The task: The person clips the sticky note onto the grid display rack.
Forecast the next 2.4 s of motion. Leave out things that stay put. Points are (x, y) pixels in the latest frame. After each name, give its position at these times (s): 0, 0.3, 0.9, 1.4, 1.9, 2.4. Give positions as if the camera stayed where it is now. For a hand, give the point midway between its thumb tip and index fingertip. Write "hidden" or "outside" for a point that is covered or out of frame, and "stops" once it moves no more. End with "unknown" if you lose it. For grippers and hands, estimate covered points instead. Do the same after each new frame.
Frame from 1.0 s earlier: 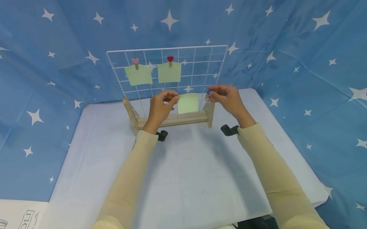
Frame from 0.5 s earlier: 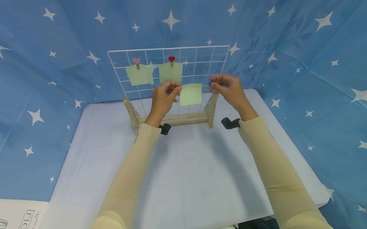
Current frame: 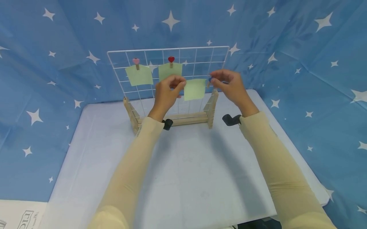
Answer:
light green sticky note: (194, 90) (198, 86) (200, 81) (201, 76) stops
wooden clip with blue heart: (209, 81) (212, 77) (212, 71) (213, 66) (211, 61) (205, 62)
left hand: (189, 81) (191, 78) (194, 72) (195, 67) (195, 65) (194, 63)
right hand: (214, 78) (216, 73) (216, 68) (217, 63) (216, 59) (209, 57)

